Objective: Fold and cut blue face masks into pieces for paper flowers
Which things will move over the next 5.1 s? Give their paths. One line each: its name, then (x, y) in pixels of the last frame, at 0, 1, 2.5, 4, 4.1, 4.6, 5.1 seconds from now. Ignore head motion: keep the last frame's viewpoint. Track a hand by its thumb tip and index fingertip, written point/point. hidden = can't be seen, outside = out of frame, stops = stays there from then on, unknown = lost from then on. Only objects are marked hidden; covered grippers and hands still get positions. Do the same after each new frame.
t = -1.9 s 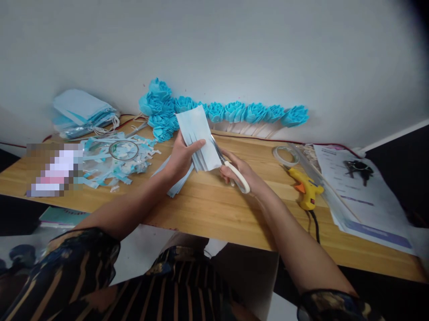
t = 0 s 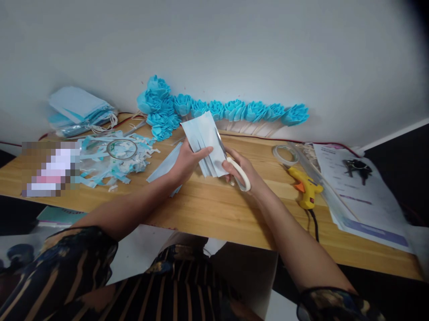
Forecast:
light blue face mask: (204, 144) (204, 144) (203, 152) stops
left hand: (214, 147)/(205, 135) (214, 147)/(205, 136) (207, 137)/(203, 136) (214, 143)/(208, 144) (212, 141)/(209, 143) (208, 138)/(206, 138) (206, 138)/(205, 136)

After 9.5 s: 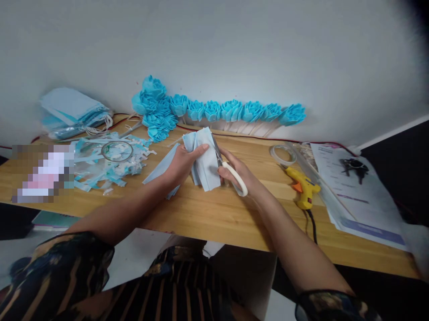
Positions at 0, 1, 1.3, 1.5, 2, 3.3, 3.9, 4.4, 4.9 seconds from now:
left hand: (210, 143)/(205, 145) (211, 144)/(204, 146) (215, 150)/(207, 151) (214, 149)/(207, 152) (215, 150)/(209, 154) (209, 142)/(201, 148) (209, 142)/(201, 149) (207, 141)/(201, 149) (207, 139)/(199, 149)

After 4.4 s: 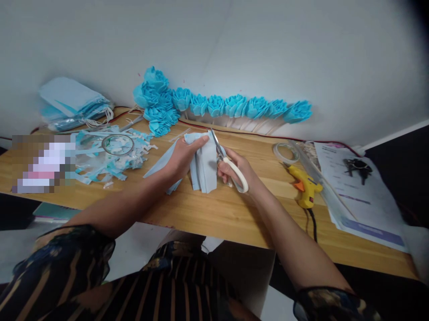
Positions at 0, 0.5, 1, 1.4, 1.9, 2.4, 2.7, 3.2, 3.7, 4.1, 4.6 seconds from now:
light blue face mask: (203, 161) (203, 161) (203, 161) (204, 161) (204, 161) (206, 161) (202, 158) (196, 147) (210, 176) (224, 155) (221, 143)
white-handled scissors: (225, 160) (226, 161) (226, 160) (226, 160) (226, 160) (227, 159) (230, 158) (241, 162) (248, 149) (270, 141) (266, 142)
left hand: (210, 136)/(204, 144) (210, 134)/(202, 145) (209, 135)/(201, 145) (209, 135)/(202, 144) (210, 135)/(202, 145) (211, 136)/(207, 145) (211, 137)/(206, 139) (198, 125)/(196, 127) (228, 165)/(220, 163) (222, 167)/(221, 156) (212, 145)/(209, 133)
right hand: (212, 163)/(211, 146) (211, 164)/(210, 148) (211, 163)/(211, 147) (211, 165)/(212, 147) (211, 164)/(212, 146) (211, 163)/(212, 147) (217, 162)/(214, 142) (232, 171)/(224, 141) (226, 162)/(227, 136) (248, 139)/(255, 124) (251, 139)/(249, 130)

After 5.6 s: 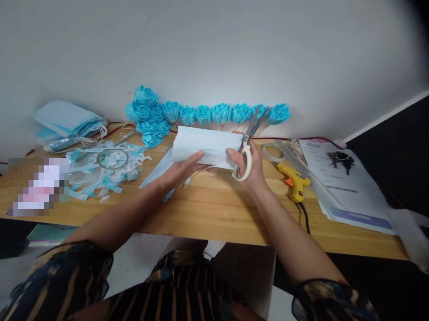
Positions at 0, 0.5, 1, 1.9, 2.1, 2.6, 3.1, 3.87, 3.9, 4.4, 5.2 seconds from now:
light blue face mask: (207, 147) (199, 141) (193, 142) (184, 144) (190, 149) (186, 142) (194, 149) (213, 155) (213, 156) (211, 157) (212, 139)
white-handled scissors: (246, 147) (236, 152) (241, 148) (240, 149) (231, 154) (231, 152) (245, 148) (251, 145) (251, 146) (248, 146) (247, 146)
right hand: (226, 149)/(232, 130) (217, 155)/(221, 146) (222, 152)/(225, 135) (222, 151)/(224, 138) (210, 163)/(215, 145) (214, 159)/(218, 144) (227, 148)/(226, 137) (231, 147)/(233, 133) (230, 147)/(233, 133) (227, 149)/(232, 133) (227, 148)/(231, 134)

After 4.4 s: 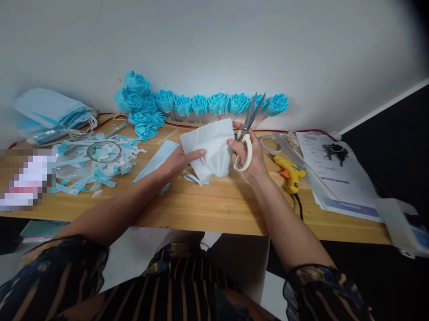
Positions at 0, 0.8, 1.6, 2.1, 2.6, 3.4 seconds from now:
light blue face mask: (208, 149) (209, 130) (187, 118) (205, 132) (205, 145) (208, 138)
white-handled scissors: (246, 136) (245, 137) (228, 153) (234, 165) stops
left hand: (208, 149)/(207, 140) (208, 154)/(205, 150) (202, 141)/(202, 137) (191, 130)/(193, 120) (189, 129)/(187, 134) (194, 135)/(191, 129)
right hand: (225, 139)/(229, 124) (224, 139)/(229, 125) (221, 150)/(223, 137) (226, 139)/(228, 144) (230, 137)/(238, 150) (235, 131)/(238, 146)

